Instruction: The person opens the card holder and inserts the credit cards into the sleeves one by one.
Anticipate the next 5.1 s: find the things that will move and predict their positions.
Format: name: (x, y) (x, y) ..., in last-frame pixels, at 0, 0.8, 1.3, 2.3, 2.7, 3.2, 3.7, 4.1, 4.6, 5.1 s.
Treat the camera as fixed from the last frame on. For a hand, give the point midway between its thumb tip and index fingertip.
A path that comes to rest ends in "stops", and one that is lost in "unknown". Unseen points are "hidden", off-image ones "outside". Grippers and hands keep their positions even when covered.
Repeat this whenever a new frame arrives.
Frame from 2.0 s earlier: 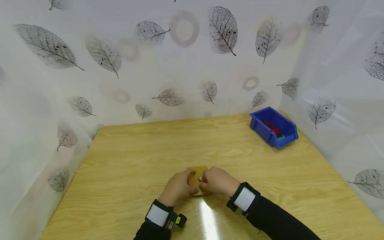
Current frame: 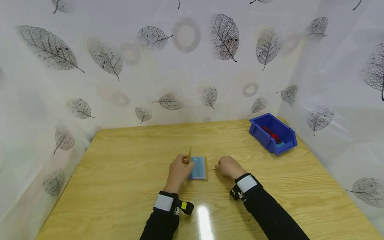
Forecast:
tan leather card holder: (197, 168) (188, 168) stops
left hand: (190, 160) (168, 169) (195, 164) (192, 171) (176, 169) (172, 171) (170, 170) (182, 164) (199, 165) (191, 159)

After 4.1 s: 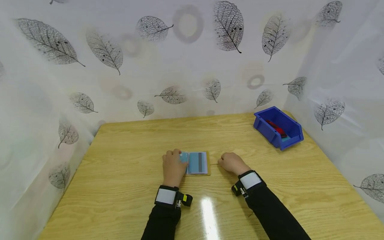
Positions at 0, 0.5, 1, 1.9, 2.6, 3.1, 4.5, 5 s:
left hand: (184, 159) (201, 160) (193, 154) (172, 161) (198, 159) (202, 163) (173, 161) (173, 162)

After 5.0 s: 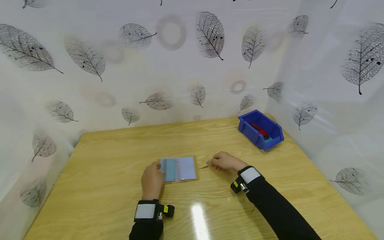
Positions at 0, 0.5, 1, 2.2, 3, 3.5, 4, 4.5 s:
tan leather card holder: (178, 169) (177, 170) (175, 170) (186, 168) stops
blue plastic bin: (261, 130) (261, 130) (257, 132) (247, 134) stops
red credit card: hidden hidden hidden (239, 120) (180, 157) (180, 168) stops
left hand: (160, 169) (159, 170) (159, 169) (177, 161) (175, 155) (174, 163) stops

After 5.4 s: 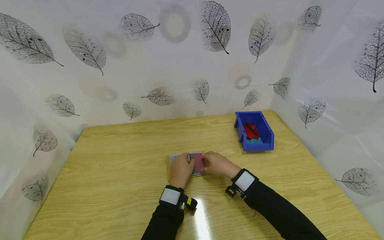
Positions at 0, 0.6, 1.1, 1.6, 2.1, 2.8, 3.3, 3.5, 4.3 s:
tan leather card holder: (188, 165) (198, 163) stops
red credit card: (196, 163) (206, 161) (206, 162) (197, 163) (189, 165) stops
left hand: (191, 157) (194, 157) (188, 165) (186, 162) stops
right hand: (201, 165) (204, 159) (204, 160) (190, 154) (189, 161) (246, 125) (248, 133) (249, 133) (257, 128)

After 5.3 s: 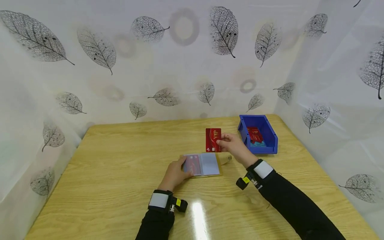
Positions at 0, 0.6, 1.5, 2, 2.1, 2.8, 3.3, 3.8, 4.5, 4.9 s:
red VIP credit card: (214, 140) (207, 157) (209, 161) (208, 164) (208, 164) (204, 164) stops
right hand: (218, 142) (211, 157) (212, 157) (211, 161) (211, 161) (202, 159) stops

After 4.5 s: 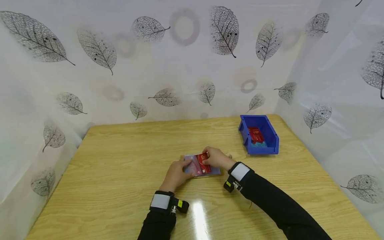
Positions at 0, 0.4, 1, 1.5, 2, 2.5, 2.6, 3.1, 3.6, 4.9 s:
red VIP credit card: (203, 164) (202, 163) (204, 165) (206, 165) (201, 164) (195, 166) stops
right hand: (202, 159) (201, 158) (202, 160) (202, 159) (199, 157) (194, 159) (191, 159) (224, 131) (255, 135) (254, 139)

